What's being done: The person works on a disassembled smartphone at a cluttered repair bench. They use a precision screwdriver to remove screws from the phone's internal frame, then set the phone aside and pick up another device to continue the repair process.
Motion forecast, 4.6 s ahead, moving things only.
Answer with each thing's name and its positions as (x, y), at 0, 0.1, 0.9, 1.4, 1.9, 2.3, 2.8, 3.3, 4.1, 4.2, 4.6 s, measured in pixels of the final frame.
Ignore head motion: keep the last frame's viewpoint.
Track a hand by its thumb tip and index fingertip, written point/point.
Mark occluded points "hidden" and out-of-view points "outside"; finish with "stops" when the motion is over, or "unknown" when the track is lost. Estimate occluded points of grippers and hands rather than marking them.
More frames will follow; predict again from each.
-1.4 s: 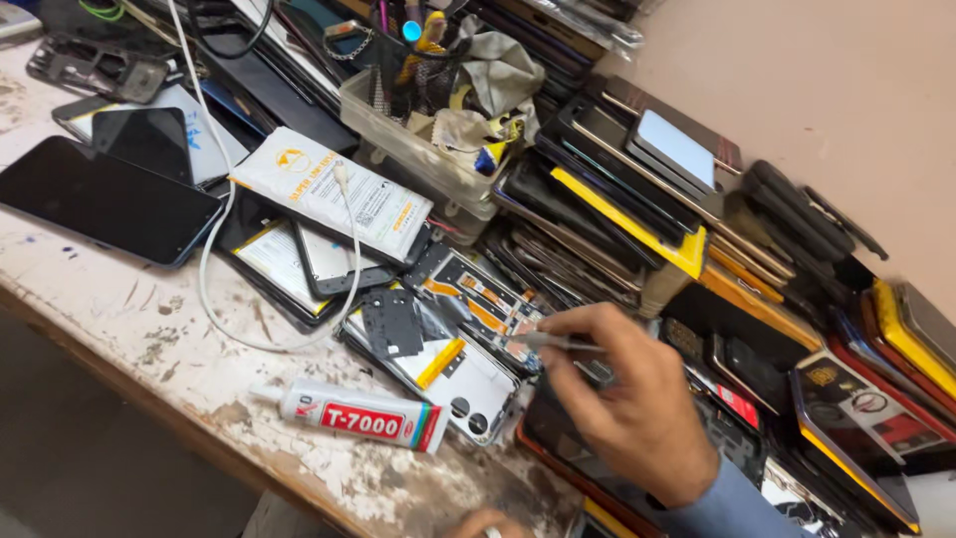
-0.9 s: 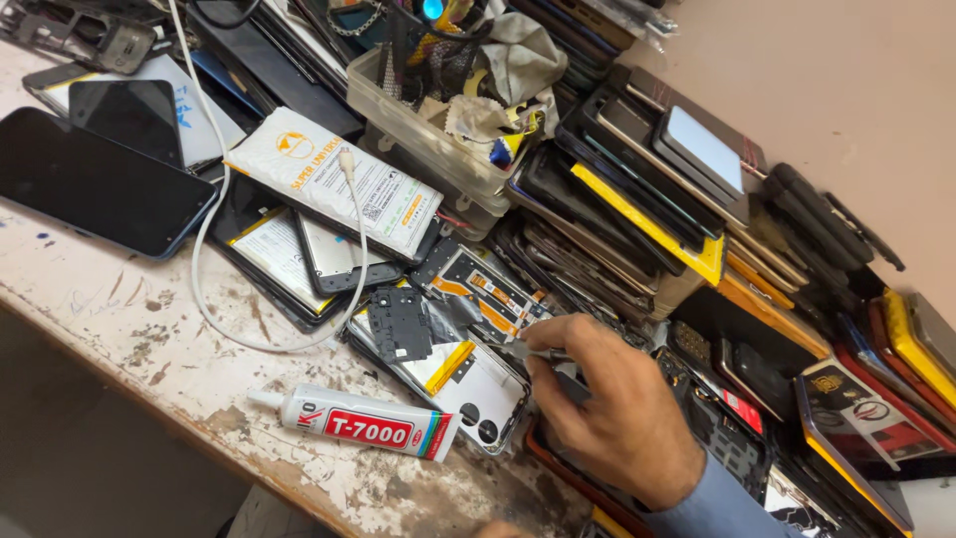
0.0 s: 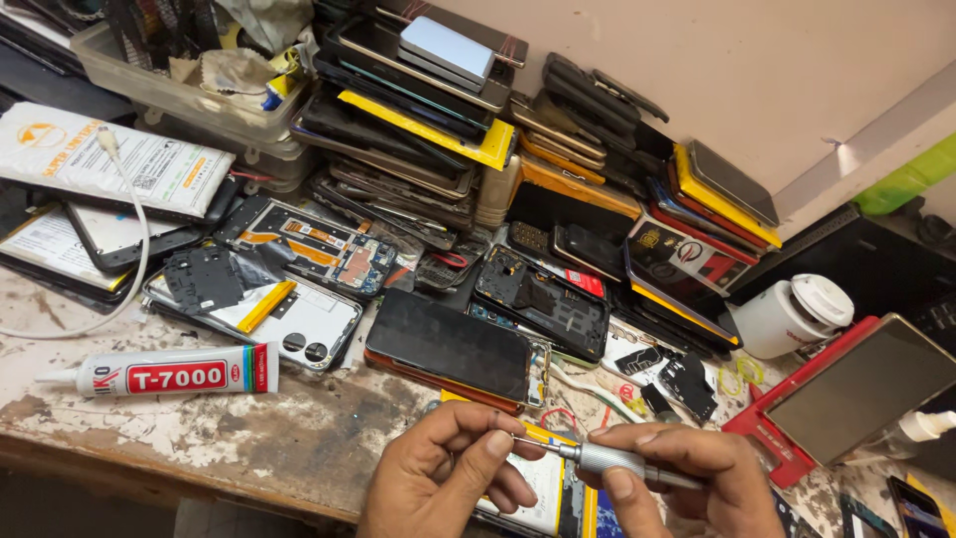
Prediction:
silver precision screwdriver: (609, 460) (612, 467) (612, 491) (618, 502) (614, 509) (614, 514) outside outside outside outside hidden
left hand: (498, 440)/(512, 430) (498, 440)/(513, 430) (501, 439)/(521, 437) (510, 450)/(529, 447) (508, 457)/(529, 453) (506, 462)/(524, 457) outside/(564, 498) outside/(542, 513) outside/(538, 523) outside/(538, 523) outside/(541, 514)
right hand: (619, 464)/(657, 445) (617, 470)/(657, 450) (610, 499)/(644, 497) (621, 507)/(658, 511) (616, 510)/(658, 516) (607, 529)/(655, 530) outside outside outside outside outside/(593, 519)

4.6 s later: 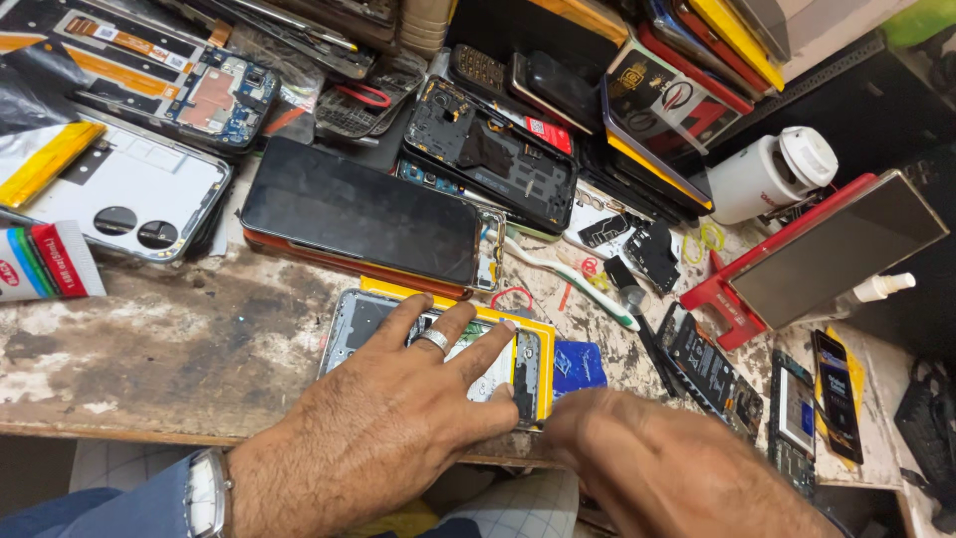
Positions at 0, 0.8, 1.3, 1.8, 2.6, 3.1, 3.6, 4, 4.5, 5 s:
right hand: (563, 463)/(555, 409) (591, 476)/(558, 418) (574, 460)/(551, 405) (570, 442)/(557, 394) (551, 439)/(545, 398) (561, 452)/(560, 411) (571, 468)/(551, 428) (560, 445)/(559, 412) (556, 448)/(550, 403) (632, 441)/(627, 417)

